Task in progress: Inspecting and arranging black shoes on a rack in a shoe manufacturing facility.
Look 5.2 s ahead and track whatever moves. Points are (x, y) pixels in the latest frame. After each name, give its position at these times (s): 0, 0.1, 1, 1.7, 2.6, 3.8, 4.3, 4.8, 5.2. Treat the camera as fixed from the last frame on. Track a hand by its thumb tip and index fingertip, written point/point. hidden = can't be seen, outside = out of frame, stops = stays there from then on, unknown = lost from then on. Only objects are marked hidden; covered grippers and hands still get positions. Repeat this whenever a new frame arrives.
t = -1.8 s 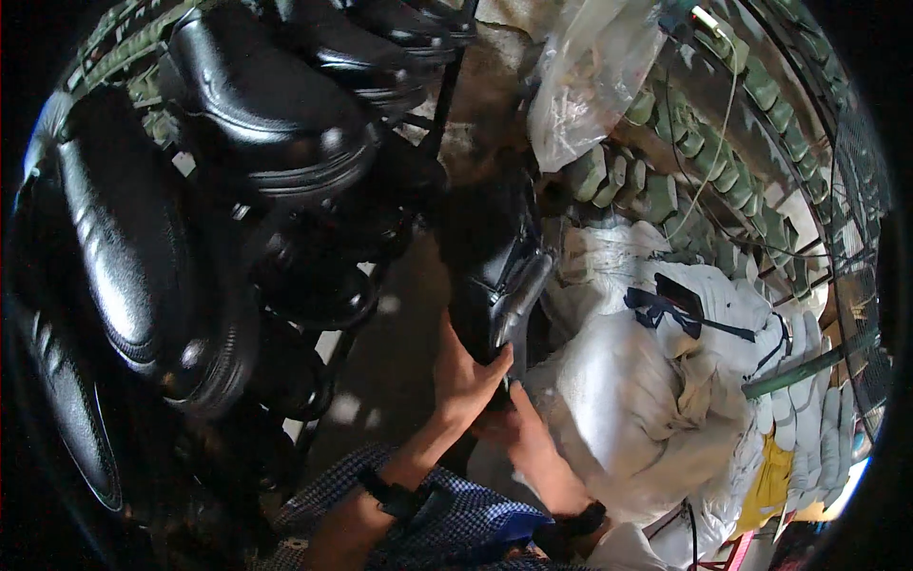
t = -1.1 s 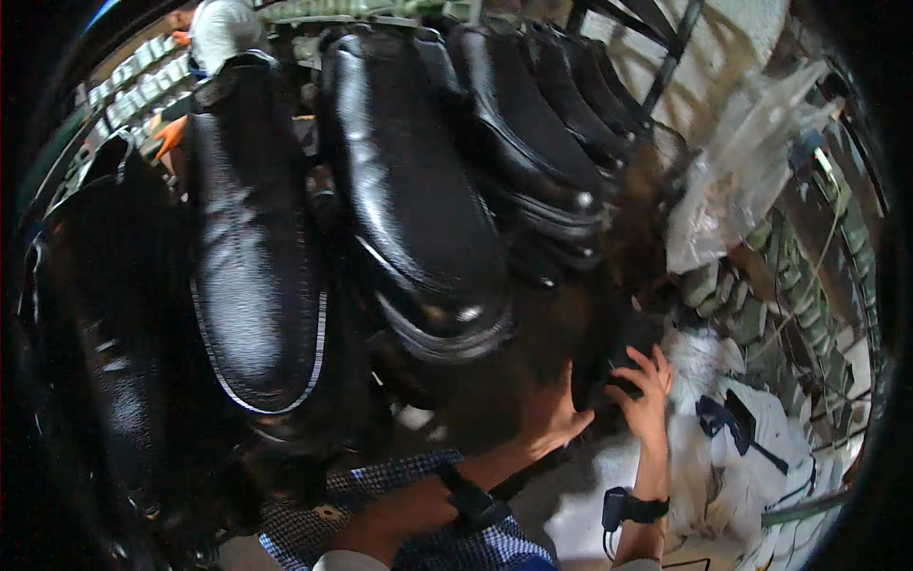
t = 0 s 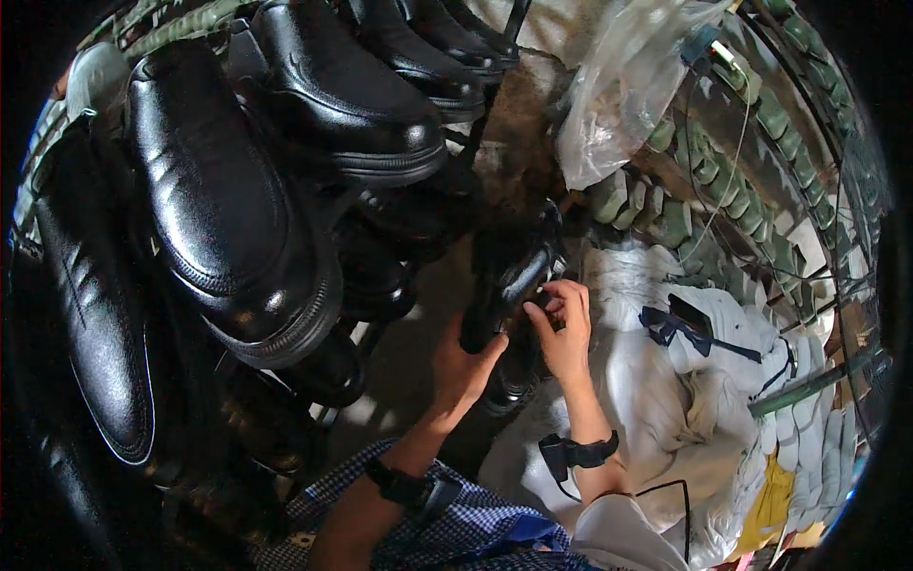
black leather shoe: (514, 297) (509, 293) (507, 301) (545, 330) (523, 195) (466, 146) stops
black leather shoe: (445, 186) (445, 186) (445, 186) (445, 186) (445, 186) (436, 160) (525, 220) (522, 280) (537, 286)
left hand: (502, 338)/(478, 308) (499, 337)/(473, 308) (493, 345)/(453, 306) (509, 356)/(500, 340) (508, 346)/(484, 310) (469, 333)/(461, 301) (520, 307)/(491, 286) (526, 337)/(494, 311) (531, 352)/(494, 313)
right hand: (531, 307)/(547, 287) (525, 307)/(537, 287) (520, 315)/(519, 321) (577, 325)/(585, 346) (556, 232)/(575, 220) (462, 170)/(458, 180) (560, 288)/(568, 285) (583, 327)/(597, 304) (546, 322)/(554, 310)

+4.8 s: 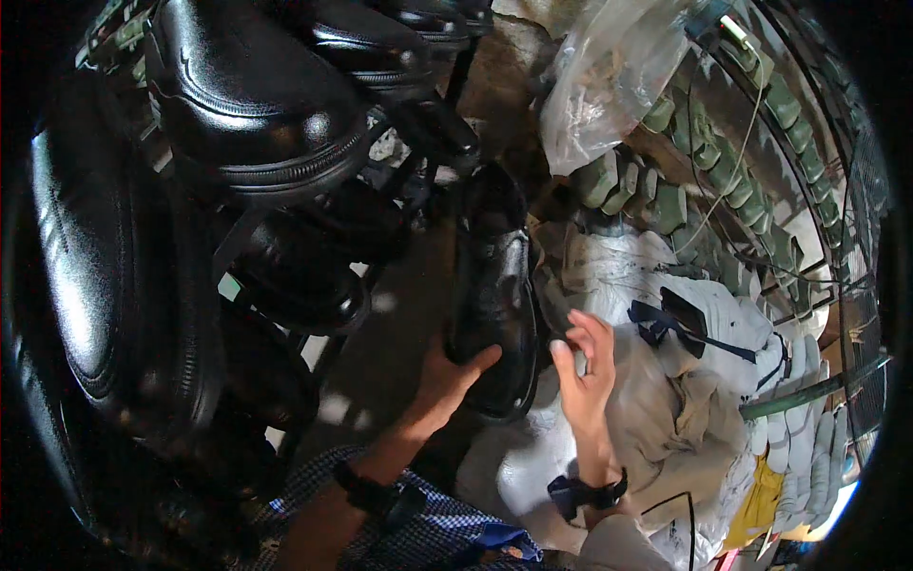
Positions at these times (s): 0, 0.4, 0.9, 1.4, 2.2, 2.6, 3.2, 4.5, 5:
black leather shoe: (494, 293) (511, 299) (496, 309) (490, 311) (519, 305) (518, 315) (514, 291) (403, 173) (383, 182)
left hand: (500, 351)/(467, 316) (507, 366)/(466, 319) (493, 363)/(445, 318) (493, 359)/(446, 312) (503, 371)/(505, 326) (492, 379)/(482, 325) (498, 360)/(465, 307) (349, 355)/(334, 311) (357, 285)/(352, 252)
right hand: (567, 341)/(585, 314) (524, 336)/(533, 323) (523, 338)/(527, 331) (526, 340)/(529, 335) (641, 269)/(634, 293) (543, 306)/(553, 318) (581, 249)/(589, 275) (412, 130)/(429, 101) (318, 207)/(297, 183)

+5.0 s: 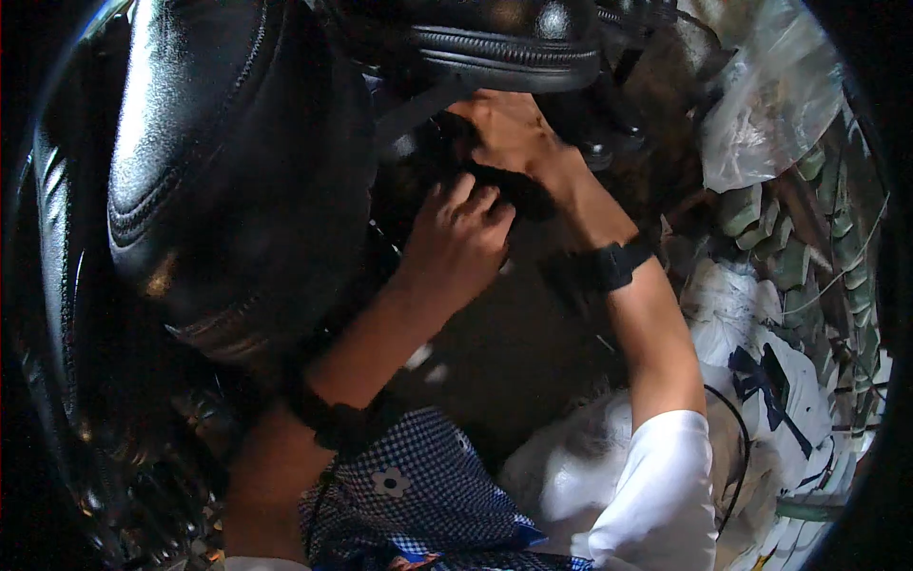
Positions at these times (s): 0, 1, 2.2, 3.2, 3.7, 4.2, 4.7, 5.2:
left hand: (500, 233)/(505, 197) (508, 227)/(510, 171) (523, 256)/(519, 178) (511, 259)/(502, 183) (463, 285)/(489, 228) (464, 286)/(483, 227) (468, 289)/(480, 237) (472, 278)/(490, 229)
right hand: (473, 144)/(455, 113) (495, 80)/(493, 63) (479, 125)/(475, 116) (484, 137)/(473, 134) (440, 145)/(433, 134) (469, 146)/(462, 128) (463, 161)/(443, 123) (462, 163)/(452, 135)

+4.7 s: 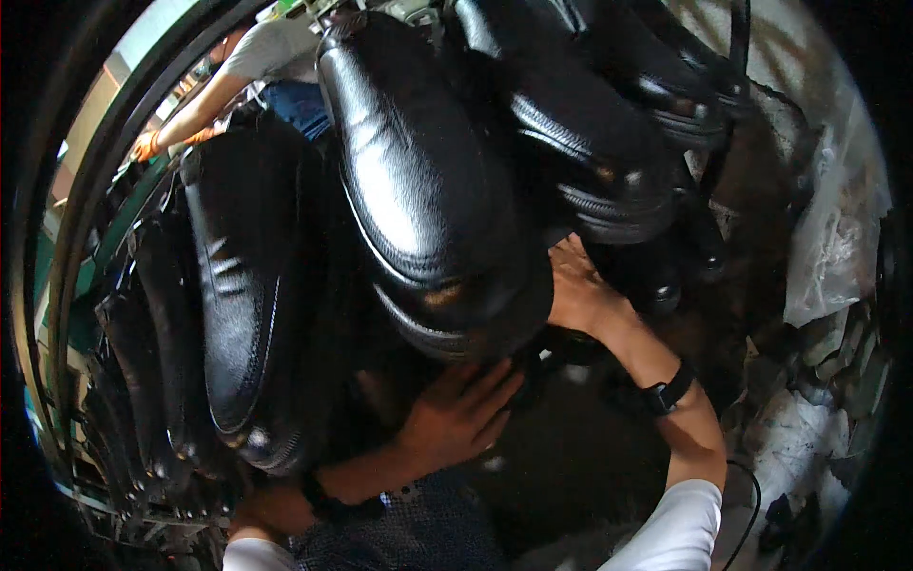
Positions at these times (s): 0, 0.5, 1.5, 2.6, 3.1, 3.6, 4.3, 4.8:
left hand: (504, 418)/(521, 378) (512, 408)/(531, 374) (516, 406)/(528, 365) (467, 450)/(470, 408) (396, 476)/(396, 437) (417, 460)/(421, 426) (404, 449)/(407, 407) (397, 448)/(391, 402)
right hand: (525, 299)/(509, 261) (530, 296)/(526, 265) (496, 311)/(498, 278) (519, 326)/(508, 297) (541, 368)/(537, 350) (492, 463)/(515, 439) (453, 449)/(473, 414) (386, 367)/(359, 332)

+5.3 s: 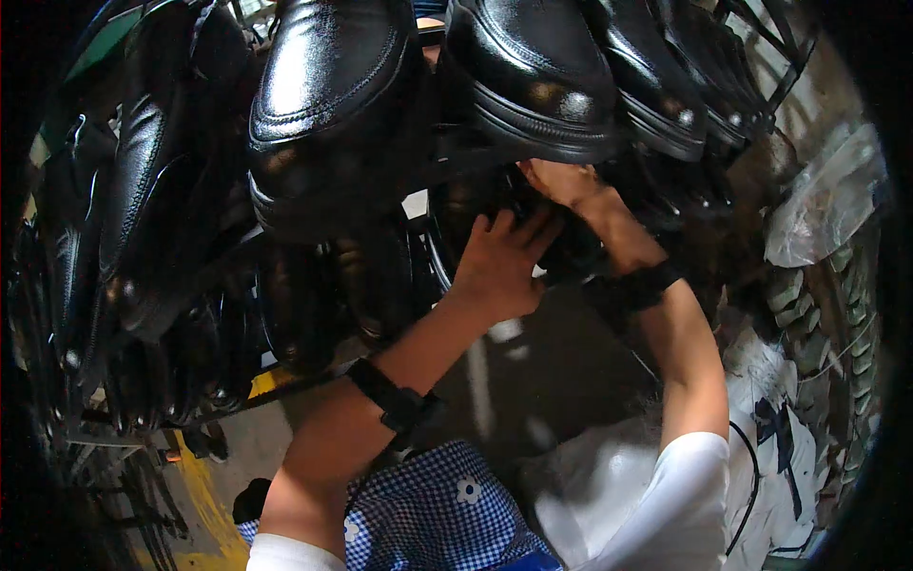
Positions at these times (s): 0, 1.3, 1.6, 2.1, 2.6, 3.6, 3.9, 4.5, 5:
left hand: (533, 285)/(551, 222) (544, 277)/(558, 221) (548, 275)/(561, 220) (550, 271)/(561, 216) (531, 295)/(541, 240) (519, 316)/(534, 266) (515, 314)/(525, 263) stops
right hand: (518, 154)/(524, 137) (547, 172)/(552, 159) (548, 181)/(543, 168) (563, 165)/(562, 166) (562, 205)/(559, 192) (549, 144)/(540, 125) (510, 182)/(513, 160) (505, 197)/(504, 183) (495, 200)/(495, 193)

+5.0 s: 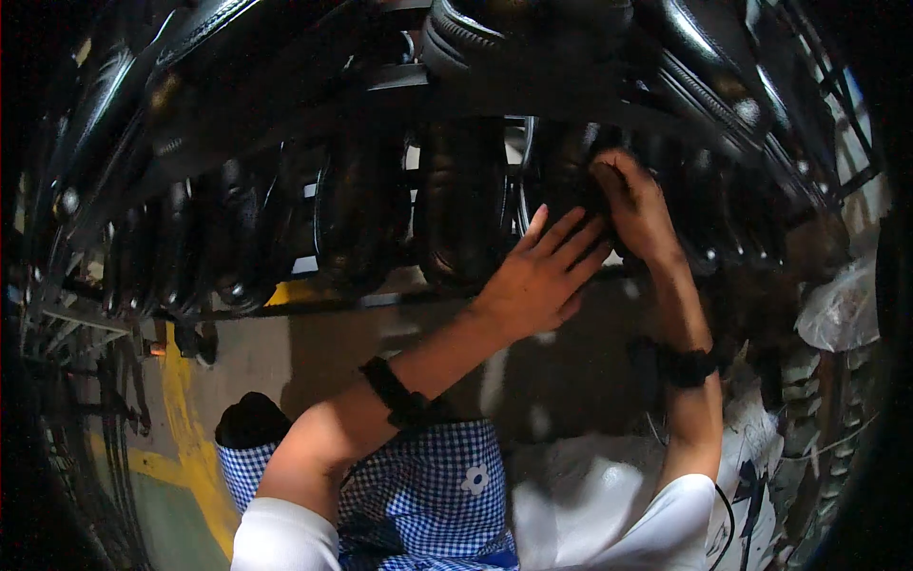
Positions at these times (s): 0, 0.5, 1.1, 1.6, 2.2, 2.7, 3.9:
left hand: (577, 296)/(605, 248) (582, 304)/(616, 248) (604, 271)/(620, 236) (602, 273)/(621, 239) (471, 304)/(479, 257) (455, 306)/(468, 270) (476, 302)/(490, 260)
right hand: (598, 173)/(597, 167) (611, 161)/(611, 154) (613, 155)/(609, 156) (625, 142)/(620, 147) (497, 210)/(518, 146) (454, 225)/(512, 150) (480, 213)/(562, 145)

